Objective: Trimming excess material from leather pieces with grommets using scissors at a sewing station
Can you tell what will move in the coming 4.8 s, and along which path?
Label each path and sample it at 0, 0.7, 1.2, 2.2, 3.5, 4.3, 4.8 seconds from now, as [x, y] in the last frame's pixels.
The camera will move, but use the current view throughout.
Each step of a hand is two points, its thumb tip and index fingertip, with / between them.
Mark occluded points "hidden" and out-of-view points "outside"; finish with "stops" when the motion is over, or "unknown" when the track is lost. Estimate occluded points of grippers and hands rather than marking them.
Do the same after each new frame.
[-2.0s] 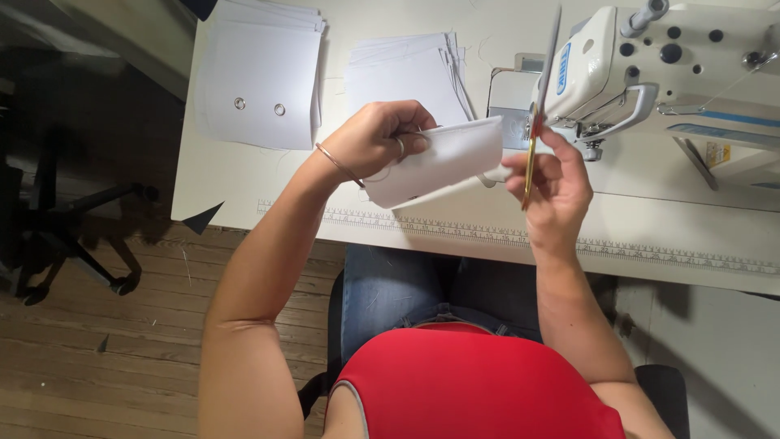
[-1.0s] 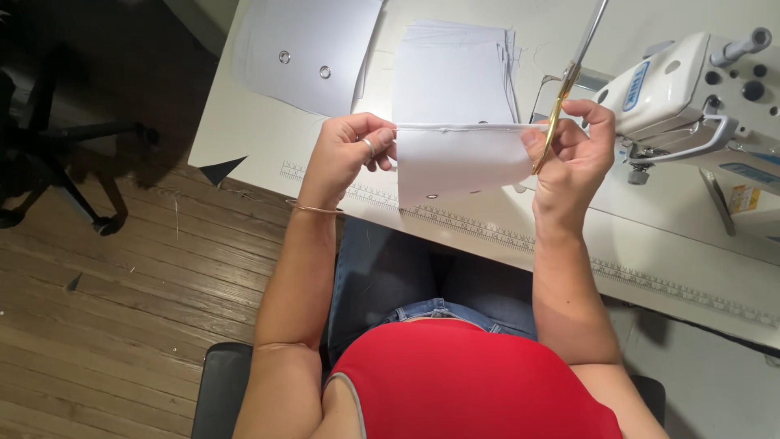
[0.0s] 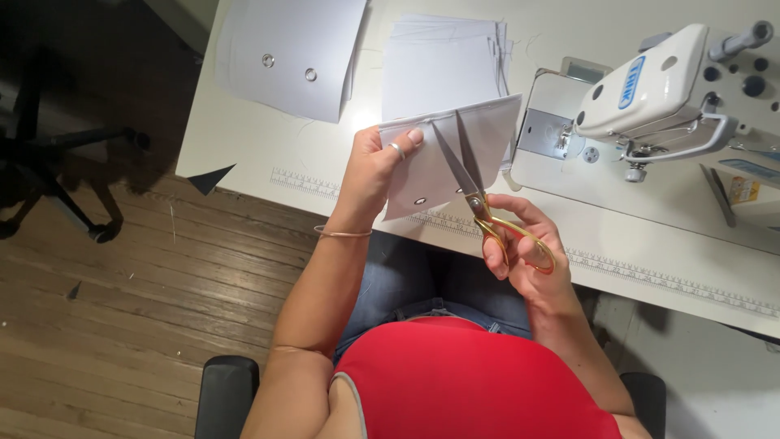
gold-handled scissors: [479, 205] [480, 204] [483, 205] [494, 167] [585, 125] [546, 194] [533, 183]
white leather piece with two grommets: [445, 159] [444, 159] [444, 163] [461, 169] [479, 195] [477, 200] [485, 210]
left hand: [424, 135]/[424, 139] [432, 131]/[437, 128] [427, 139]/[436, 116] [445, 156]/[453, 141] [470, 186]/[468, 174] [462, 189]/[475, 175] [467, 197]/[476, 192]
right hand: [528, 245]/[491, 196] [527, 247]/[491, 198] [533, 247]/[497, 199] [525, 226]/[509, 166] [537, 142]/[617, 120] [556, 232]/[559, 211] [565, 211]/[546, 197]

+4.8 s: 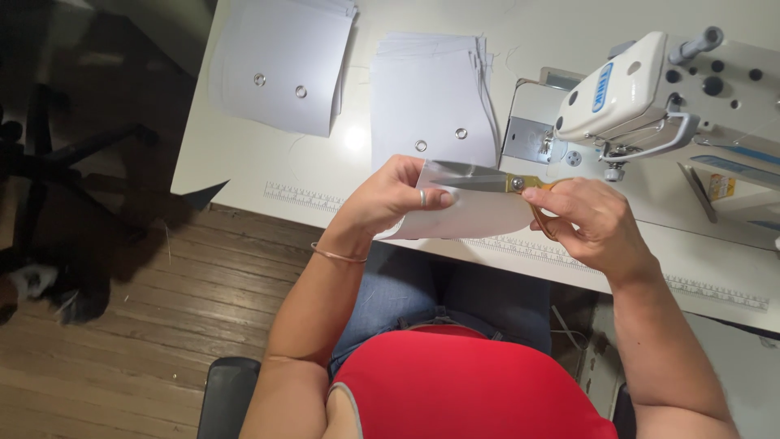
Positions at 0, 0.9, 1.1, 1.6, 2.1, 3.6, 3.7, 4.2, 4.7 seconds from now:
gold-handled scissors: [517, 184] [674, 213] [675, 218] [678, 230] stops
white leather piece with two grommets: [469, 210] [501, 207] [510, 211] [509, 209] [486, 210] [479, 214] [487, 210] [483, 206] [474, 203]
left hand: [452, 199]/[461, 193] [465, 192]/[465, 188] [473, 195]/[460, 190] [470, 188]/[470, 185] [488, 190]/[484, 188] [521, 191]/[523, 169] [522, 186]/[530, 150] [522, 154]/[516, 154] [516, 51]/[523, 28]
right hand: [548, 208]/[527, 195] [665, 228]/[662, 218] [653, 202]/[639, 174] [578, 206]/[586, 182] [532, 157]/[531, 162] [518, 231]/[526, 216] [513, 226]/[530, 217] [546, 175]/[542, 155] [530, 194]/[538, 179]

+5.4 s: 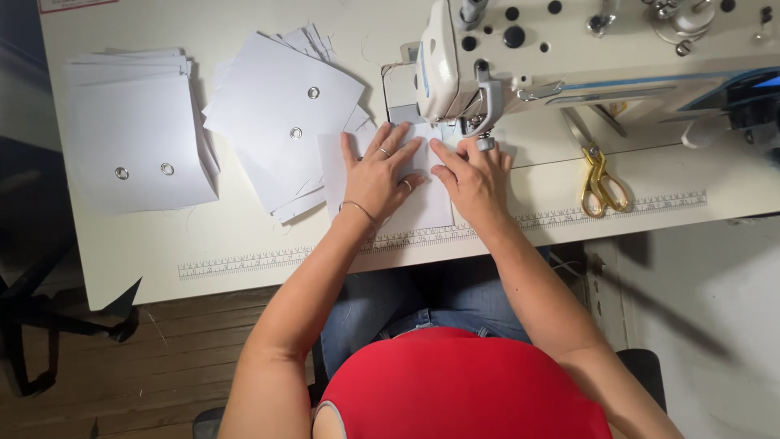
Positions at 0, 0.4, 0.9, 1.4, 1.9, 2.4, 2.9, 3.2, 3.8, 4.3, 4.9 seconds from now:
gold-handled scissors: [595, 162] [595, 162] [595, 162] [595, 162] [595, 162] [595, 162] [595, 162] [592, 154] [580, 203] [474, 235] [397, 207]
white leather piece with two grommets: [388, 180] [386, 180] [385, 178] [379, 159] [377, 138] [372, 115] [369, 88] [365, 70] [384, 88] [378, 185] [335, 230]
left hand: [420, 180]/[419, 140] [419, 180]/[417, 141] [416, 178]/[415, 138] [429, 199]/[428, 167] [427, 180]/[425, 142] [419, 158]/[419, 123] [415, 131]/[415, 95] [400, 94]/[402, 73] [402, 62]/[378, 15] [341, 134]/[338, 146] [269, 198]/[283, 213]
right hand: [435, 169]/[433, 143] [432, 169]/[431, 144] [444, 210]/[437, 192] [445, 208]/[433, 191] [444, 188]/[433, 170] [443, 183]/[432, 166] [565, 180]/[558, 171] [595, 201]/[599, 173] [577, 245]/[591, 214] [506, 276]/[483, 227] [417, 221]/[408, 201]

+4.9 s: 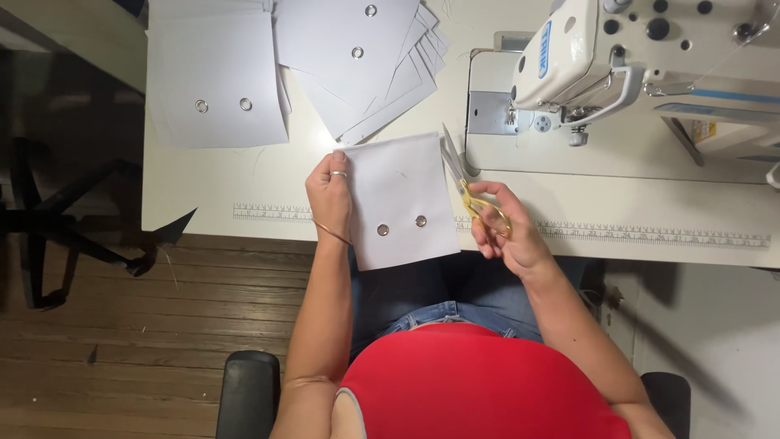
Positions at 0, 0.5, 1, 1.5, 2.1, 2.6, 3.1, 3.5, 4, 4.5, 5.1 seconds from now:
gold-handled scissors: [467, 190] [458, 181] [382, 220] [366, 202] [470, 176] [521, 159] stops
white leather piece with two grommets: [400, 201] [395, 198] [401, 193] [413, 184] [410, 177] [422, 181] [400, 187] [382, 189] [372, 201] [373, 199] [330, 42]
neat stack of white grommeted pieces: [217, 73] [217, 73] [217, 73] [217, 73] [217, 73] [217, 73] [217, 73] [217, 73] [217, 73] [217, 73] [246, 104]
left hand: [339, 158]/[349, 175] [329, 158]/[333, 154] [324, 163]/[329, 161] [339, 166]/[340, 164] [186, 240]/[171, 234] [377, 176]/[352, 165] [353, 176]/[346, 157] [343, 178]/[338, 158] [230, 196]/[190, 190] [334, 192]/[324, 186] [160, 22]/outside
right hand: [488, 206]/[475, 187] [459, 212]/[465, 174] [410, 235]/[394, 215] [372, 226]/[372, 201] [466, 210]/[475, 180] [522, 201]/[527, 183] [424, 149]/[428, 101] [402, 157]/[396, 124] [373, 153]/[380, 159] [401, 99]/[403, 60] [334, 130]/[328, 86]

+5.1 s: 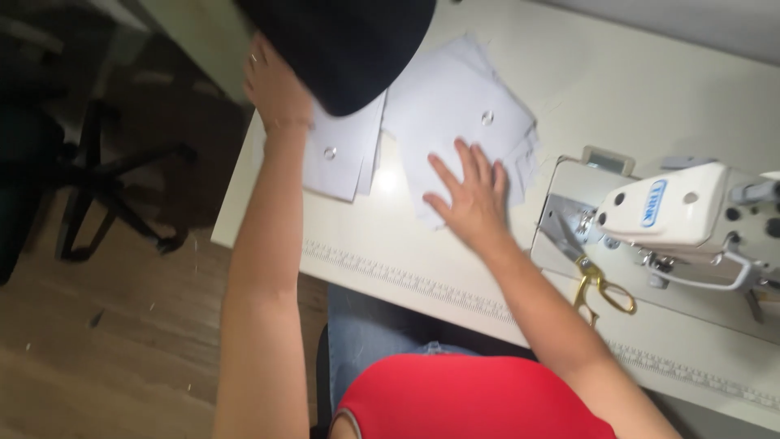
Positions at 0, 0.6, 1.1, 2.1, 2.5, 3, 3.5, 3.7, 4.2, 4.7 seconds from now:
fanned stack of white grommeted pieces: [475, 140] [460, 249] [467, 257] [452, 256] [432, 268] [448, 177] [456, 133] [478, 120] [507, 67] [496, 86]
neat stack of white grommeted pieces: [339, 140] [322, 139] [322, 139] [322, 139] [322, 139] [322, 139] [322, 139] [325, 128] [304, 80] [324, 67]
left hand: [296, 60]/[260, 33] [427, 217]/[423, 196] [417, 265]/[419, 233] [417, 275]/[397, 242] [410, 297]/[406, 294] [400, 207]/[402, 182] [422, 185]/[417, 167] [356, 174]/[351, 142] [342, 120]/[345, 78] [351, 202]/[344, 163]
right hand: [427, 196]/[433, 156] [504, 204]/[496, 196] [469, 287]/[478, 285] [453, 302]/[474, 266] [456, 290]/[462, 261] [595, 189]/[580, 163] [449, 194]/[441, 153] [440, 164]/[459, 117] [452, 99]/[484, 63] [487, 163]/[506, 137]

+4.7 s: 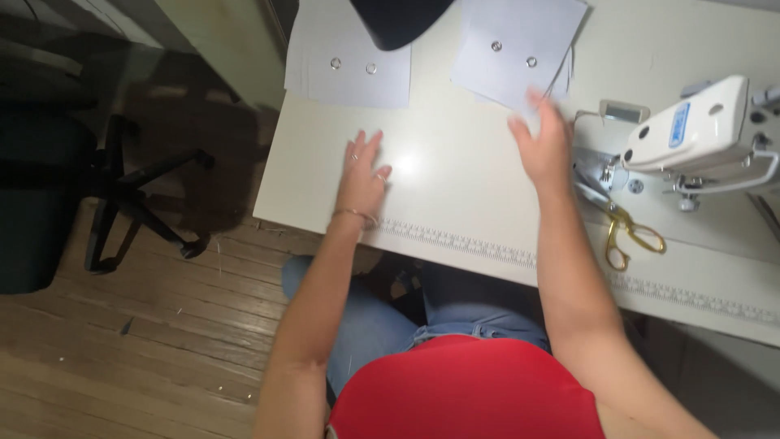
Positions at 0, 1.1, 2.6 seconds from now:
gold-handled scissors: [615, 215] [776, 252] [755, 245]
fanned stack of white grommeted pieces: [518, 46] [530, 50] [343, 174]
left hand: [388, 168]/[380, 132] [503, 44]/[470, 31] [329, 169]/[299, 155]
right hand: [513, 121]/[530, 95] [723, 274]/[765, 256] [728, 271]/[745, 255]

